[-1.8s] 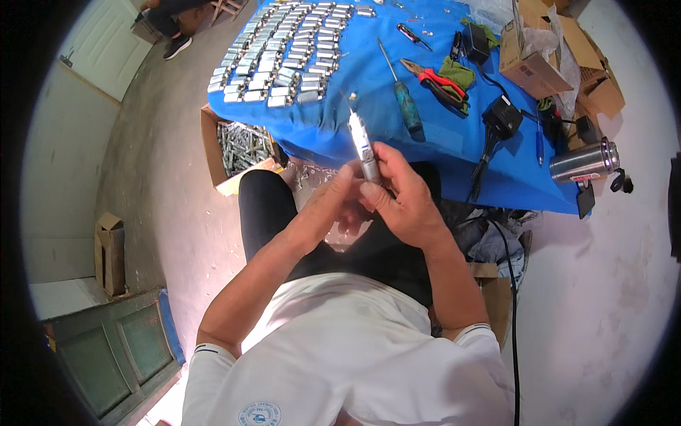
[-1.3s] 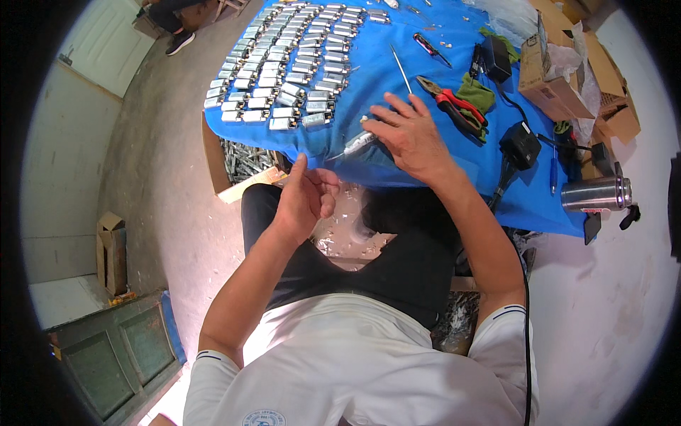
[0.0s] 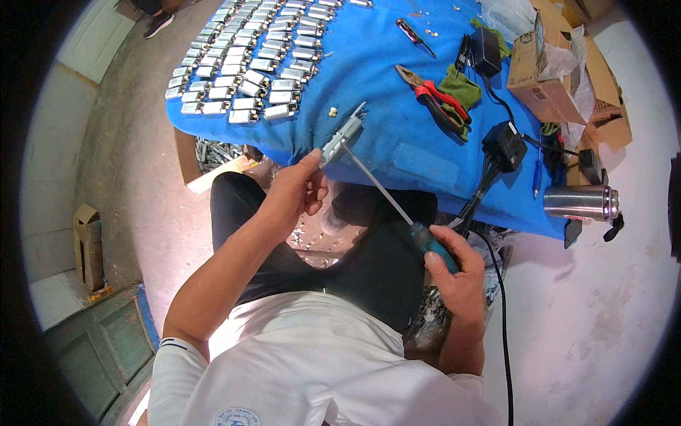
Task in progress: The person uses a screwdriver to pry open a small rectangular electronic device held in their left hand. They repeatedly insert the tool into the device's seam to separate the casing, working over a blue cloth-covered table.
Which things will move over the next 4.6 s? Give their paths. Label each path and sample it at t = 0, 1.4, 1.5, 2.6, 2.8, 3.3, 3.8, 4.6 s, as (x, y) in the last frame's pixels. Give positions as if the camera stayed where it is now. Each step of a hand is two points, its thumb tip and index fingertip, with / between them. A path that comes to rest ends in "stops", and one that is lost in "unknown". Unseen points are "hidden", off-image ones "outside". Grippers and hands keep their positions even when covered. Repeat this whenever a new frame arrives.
small silver rectangular device with white end: (340, 140) (344, 138) (344, 139) (346, 137) (346, 136) (344, 133) (340, 130) (333, 125)
long screwdriver with teal handle: (405, 217) (414, 201) (414, 201) (415, 203) (416, 202) (415, 198) (413, 197) (409, 186)
left hand: (316, 151)/(319, 184) (321, 153)/(320, 186) (321, 152)/(320, 186) (326, 146)/(322, 185) stops
right hand: (430, 255)/(435, 231) (441, 240)/(439, 219) (441, 240)/(439, 217) (438, 241)/(438, 219) (440, 241)/(439, 220) (439, 235)/(439, 213) (432, 231)/(429, 204) (430, 215)/(427, 188)

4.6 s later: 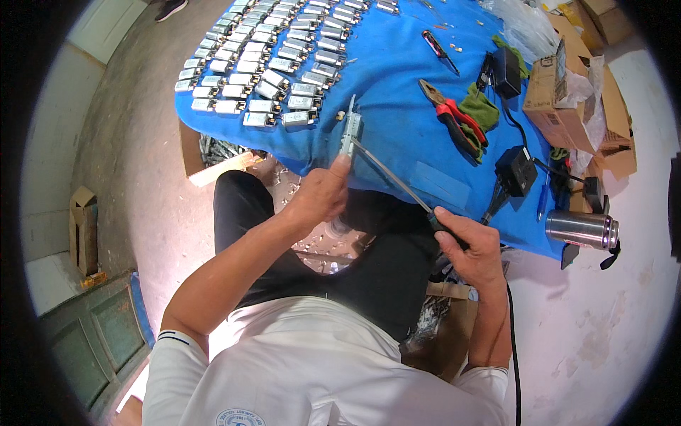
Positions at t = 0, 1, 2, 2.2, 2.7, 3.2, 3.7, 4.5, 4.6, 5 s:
small silver rectangular device with white end: (350, 135) (348, 138) (332, 134) (331, 138) (331, 141) (332, 138) stops
long screwdriver with teal handle: (419, 201) (420, 204) (413, 194) (413, 195) (412, 202) (415, 195) (405, 204) (378, 224) stops
left hand: (346, 155)/(331, 195) (334, 154)/(312, 194) (340, 155)/(320, 199) (331, 158)/(312, 202) (324, 144)/(325, 193) (333, 151)/(320, 194) (337, 152)/(319, 193) (331, 150)/(319, 194) stops
right hand: (440, 235)/(440, 209) (445, 236)/(442, 214) (435, 221)/(433, 200) (436, 224)/(434, 203) (439, 231)/(435, 209) (441, 224)/(437, 202) (430, 224)/(425, 208) (400, 250)/(387, 229) (402, 248)/(386, 229) (395, 246)/(389, 225)

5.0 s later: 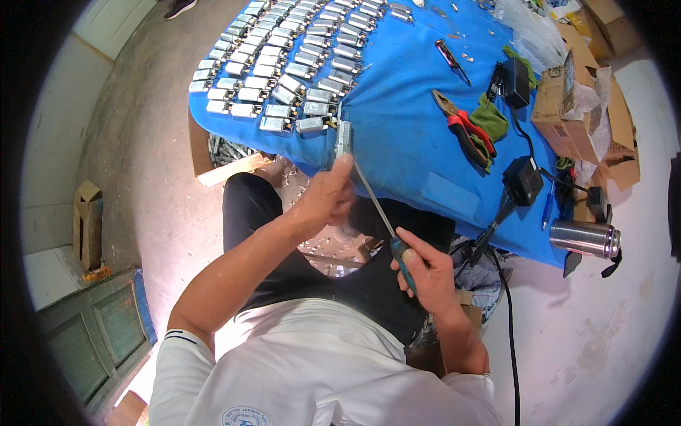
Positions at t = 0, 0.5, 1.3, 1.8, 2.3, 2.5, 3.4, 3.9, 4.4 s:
small silver rectangular device with white end: (344, 141) (341, 140) (367, 154) (365, 152) (360, 148) stops
long screwdriver with teal handle: (388, 226) (396, 218) (422, 230) (431, 221) (419, 219) (417, 221) (409, 219) (420, 214) (418, 217)
left hand: (345, 155)/(330, 197) (345, 153)/(332, 194) (370, 171)/(343, 204) (374, 168)/(347, 203) (370, 166)/(341, 199) (371, 166)/(344, 200) (351, 157)/(352, 199) (346, 155)/(340, 204) (350, 155)/(340, 202)
right hand: (405, 252)/(400, 231) (409, 250)/(409, 222) (437, 264)/(436, 235) (452, 253)/(446, 227) (435, 250)/(434, 223) (436, 252)/(432, 227) (425, 253)/(424, 226) (437, 246)/(434, 217) (438, 241)/(428, 223)

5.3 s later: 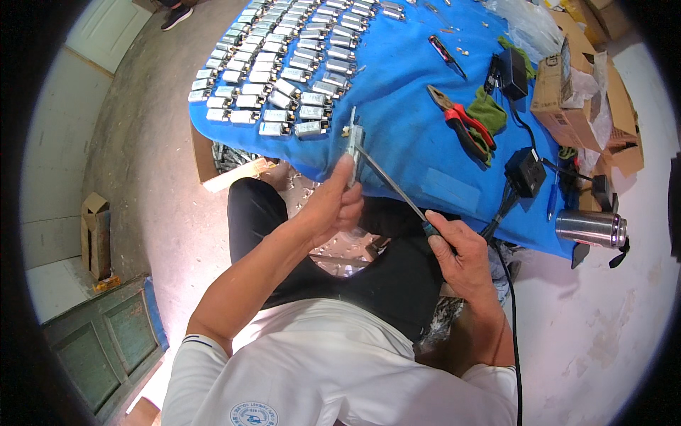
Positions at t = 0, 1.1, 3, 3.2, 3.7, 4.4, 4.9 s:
small silver rectangular device with white end: (354, 146) (355, 146) (362, 157) (362, 157) (363, 154) stops
long screwdriver with teal handle: (417, 211) (415, 210) (423, 226) (424, 226) (414, 225) stops
left hand: (346, 156)/(338, 201) (347, 155)/(336, 201) (354, 165)/(341, 211) (353, 165)/(340, 210) (351, 161)/(347, 201) stops
right hand: (434, 239)/(432, 212) (428, 241)/(427, 217) (441, 261)/(440, 234) (439, 259)/(438, 233) (434, 256)/(427, 232) (431, 258)/(429, 230) (428, 263)/(427, 234)

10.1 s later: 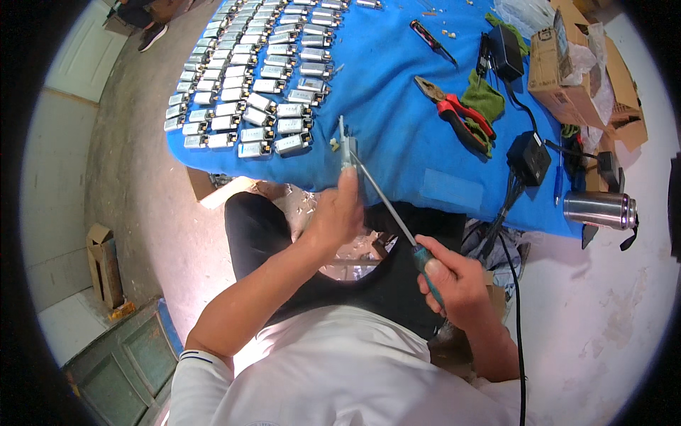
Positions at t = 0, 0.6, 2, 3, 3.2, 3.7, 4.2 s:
small silver rectangular device with white end: (348, 154) (347, 162) (384, 307) (365, 310) (365, 309) (360, 304) (353, 302)
long screwdriver with teal handle: (409, 235) (432, 206) (445, 269) (416, 268) (416, 268) (405, 271) (411, 299)
left hand: (350, 162)/(343, 213) (337, 169)/(329, 216) (358, 320)/(351, 341) (349, 305)/(355, 336) (347, 304)/(350, 337) (344, 301)/(345, 334) (337, 301)/(336, 333)
right hand: (427, 269)/(418, 244) (436, 251)/(440, 221) (408, 297)/(410, 280) (390, 297)/(386, 286) (389, 298)/(385, 284) (380, 300)/(376, 285) (402, 330)/(399, 306)

